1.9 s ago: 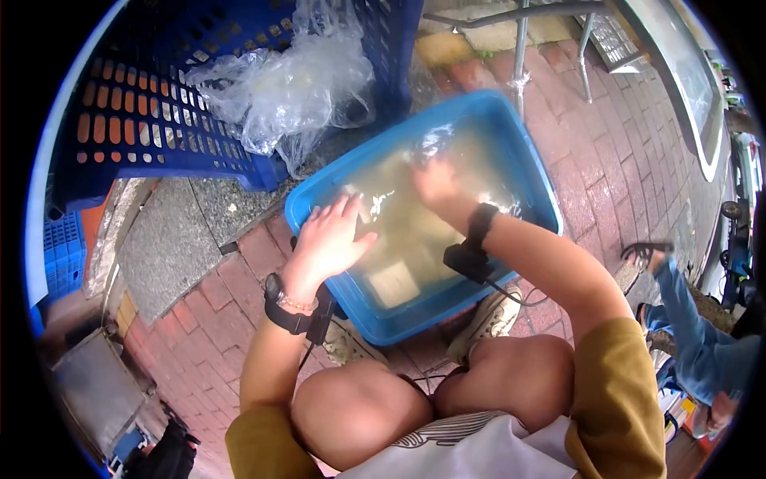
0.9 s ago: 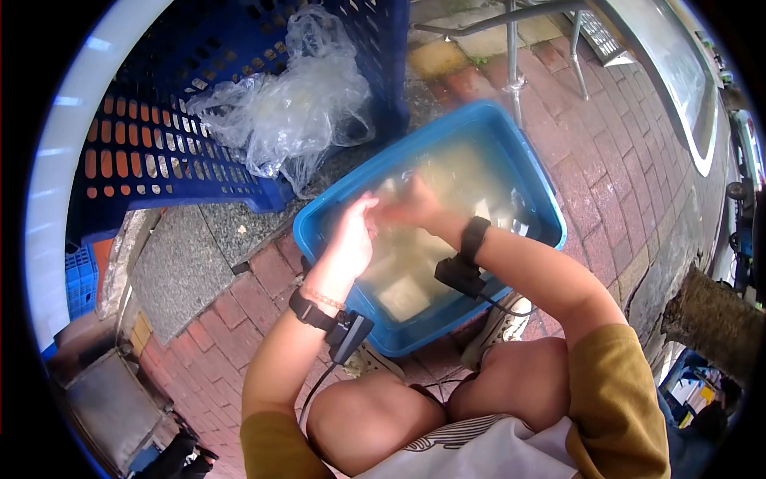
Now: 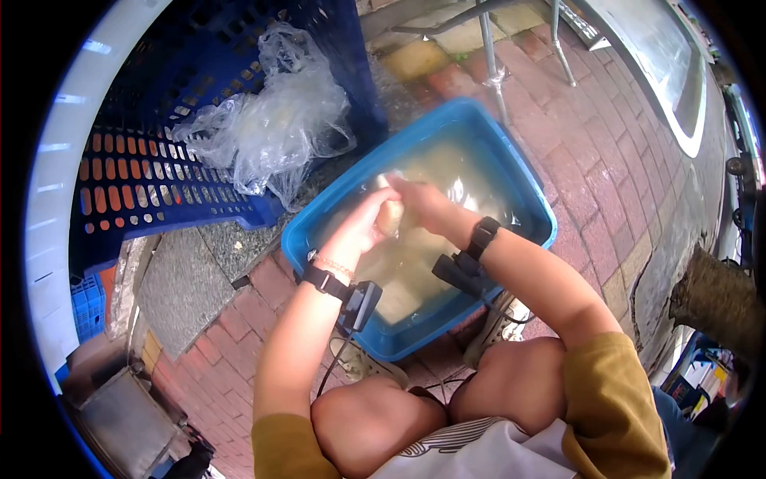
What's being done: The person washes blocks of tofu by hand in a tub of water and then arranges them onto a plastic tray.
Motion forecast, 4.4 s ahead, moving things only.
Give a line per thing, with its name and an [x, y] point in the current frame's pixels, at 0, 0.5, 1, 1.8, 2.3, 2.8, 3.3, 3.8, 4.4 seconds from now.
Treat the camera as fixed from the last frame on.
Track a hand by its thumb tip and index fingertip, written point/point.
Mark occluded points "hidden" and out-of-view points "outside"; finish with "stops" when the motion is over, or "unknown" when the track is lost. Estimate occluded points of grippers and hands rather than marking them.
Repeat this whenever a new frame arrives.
pale tofu block: [389, 208] [383, 205] [385, 207] [391, 215] [396, 227] [396, 228] [400, 238] [398, 232] [383, 211]
pale tofu block: hidden hidden hidden hidden hidden hidden [437, 187] [426, 177] [413, 190]
left hand: [396, 188]/[399, 190] [389, 182]/[382, 188] [392, 193]/[388, 184] [396, 194]/[389, 194] [403, 208]/[399, 209] [405, 214]/[404, 211] [410, 213]/[405, 219] [411, 220]/[409, 220] [367, 178]/[392, 182]
right hand: [395, 168]/[389, 186] [403, 170]/[415, 168] [408, 181]/[419, 170] [405, 183]/[420, 167] [415, 162]/[439, 159] [434, 186]/[431, 161] [426, 179]/[432, 174] [423, 177]/[424, 163] [414, 189]/[411, 180]

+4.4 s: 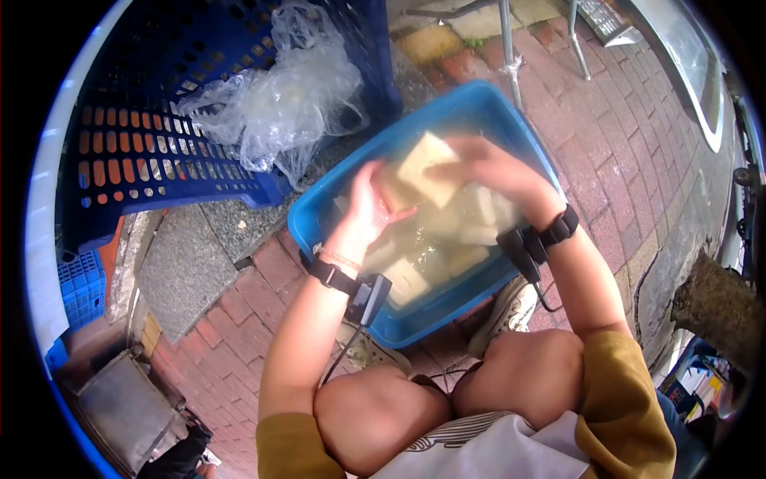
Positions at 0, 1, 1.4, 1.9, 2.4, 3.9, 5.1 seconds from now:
pale tofu block: [396, 192] [405, 204] [409, 206] [388, 199] [375, 209] [399, 211] [393, 207]
pale tofu block: [431, 169] [422, 184] [419, 193] [393, 179] [388, 193] [412, 194] [402, 189]
left hand: [381, 156]/[406, 162] [404, 175]/[417, 159] [378, 171]/[412, 159] [373, 158]/[402, 158] [386, 176]/[384, 182] [418, 185]/[415, 184] [405, 179]/[408, 177]
right hand: [433, 168]/[428, 159] [436, 202]/[426, 138] [418, 216]/[415, 163] [393, 202]/[399, 163] [470, 169]/[478, 160] [452, 182]/[461, 165] [416, 186]/[409, 155]

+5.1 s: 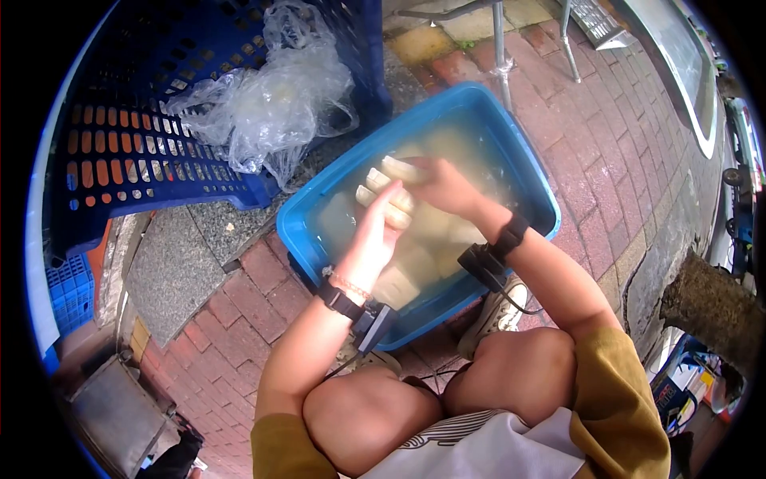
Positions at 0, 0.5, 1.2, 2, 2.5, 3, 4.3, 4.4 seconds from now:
pale tofu block: [383, 208] [395, 203] [403, 198] [433, 210] [402, 188] [536, 291] hidden hidden
pale tofu block: [391, 190] [402, 188] [404, 184] [433, 193] [401, 177] [571, 196] hidden hidden
pale tofu block: [405, 170] [411, 173] [405, 170] [433, 176] [398, 162] [516, 24] hidden hidden
left hand: [395, 181]/[398, 179] [365, 185]/[390, 183] [372, 180]/[401, 171] [380, 181]/[410, 178] [366, 147]/[412, 143] [342, 95]/[420, 65] [416, 192]/[423, 187] [415, 192]/[421, 190]
right hand: [406, 187]/[399, 156] [401, 187]/[419, 157] [396, 186]/[403, 169] [425, 192]/[410, 183] [388, 210]/[409, 136] unknown

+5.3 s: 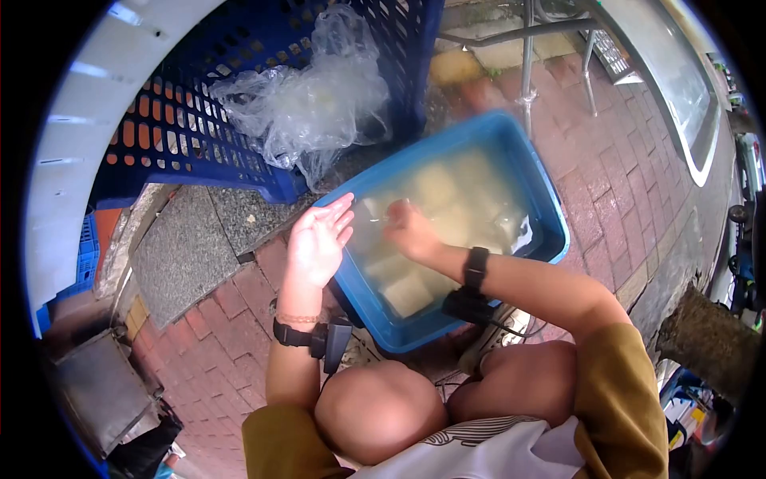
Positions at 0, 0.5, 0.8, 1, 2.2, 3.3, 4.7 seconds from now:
pale tofu block: [369, 220] [366, 216] [397, 207] [407, 198] [395, 212] [404, 199] [411, 200]
left hand: [326, 204]/[349, 194] [346, 202]/[355, 196] [389, 186]/[393, 184] [416, 188]/[414, 179] [411, 199]/[406, 192] stops
right hand: [384, 227]/[390, 209] [362, 223]/[369, 200] [397, 193]/[401, 181] [414, 172]/[418, 179] [435, 191]/[430, 189] [443, 228]/[440, 224] [451, 228]/[449, 225]

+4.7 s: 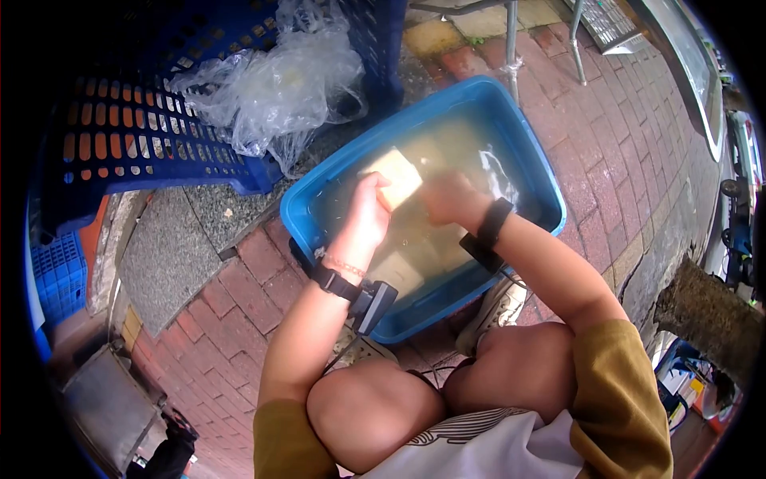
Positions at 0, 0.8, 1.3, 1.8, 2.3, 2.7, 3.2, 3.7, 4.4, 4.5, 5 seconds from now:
pale tofu block: [393, 178] [395, 181] [400, 183] [399, 184] [399, 185] [399, 184] [400, 184] [391, 192] [407, 205] [408, 203] [413, 197]
pale tofu block: hidden hidden hidden hidden hidden hidden hidden [429, 168] [426, 174] [425, 167] [432, 151]
left hand: [387, 175]/[387, 170] [391, 176]/[394, 169] [394, 178]/[390, 178] [393, 181]/[399, 169] [393, 182]/[399, 170] [392, 182]/[398, 171] [394, 181]/[401, 171] [395, 174]/[401, 167] [400, 174]/[401, 161] [403, 178]/[405, 166] [409, 164]/[416, 163]
right hand: [438, 206]/[435, 203] [445, 163]/[433, 140] [437, 158]/[433, 134] [438, 157]/[445, 143] [431, 167]/[437, 158] [431, 154]/[443, 148] [454, 166]/[454, 166] [423, 162]/[424, 145] [422, 175]/[415, 159] [419, 169]/[414, 157] [425, 140]/[422, 140]

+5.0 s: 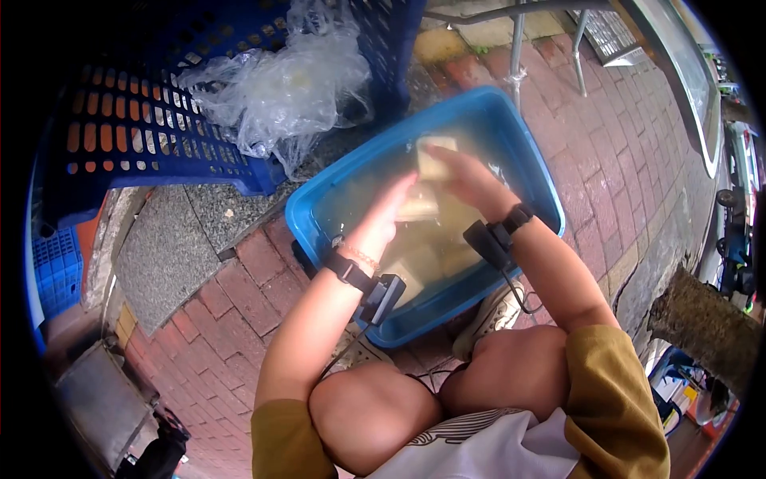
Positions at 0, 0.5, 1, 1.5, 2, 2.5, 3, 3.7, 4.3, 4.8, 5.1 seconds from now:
pale tofu block: [416, 204] [415, 209] [404, 209] [393, 199] [396, 195] [398, 196] [396, 192] [388, 191] [388, 191] [397, 196] [398, 199]
pale tofu block: [437, 159] [428, 175] [409, 188] [397, 181] [399, 183] [401, 184] [399, 181] [393, 180] [392, 180] [400, 185] [401, 188]
left hand: [414, 172]/[420, 170] [399, 168]/[420, 172] [398, 164]/[417, 169] [410, 168]/[407, 163] [406, 173]/[404, 167] [405, 174]/[406, 167] [403, 171]/[403, 164] [396, 168]/[389, 160] [397, 169]/[387, 160] [406, 175]/[391, 164] [410, 177]/[396, 164]
right hand: [431, 149]/[428, 148] [427, 150]/[425, 169] [402, 190]/[429, 160] [408, 180]/[404, 166] [414, 256]/[417, 249] [402, 283]/[396, 274] [427, 247]/[406, 221] [461, 187]/[461, 169] [450, 170]/[455, 142] [441, 172]/[428, 155] [439, 177]/[427, 164]

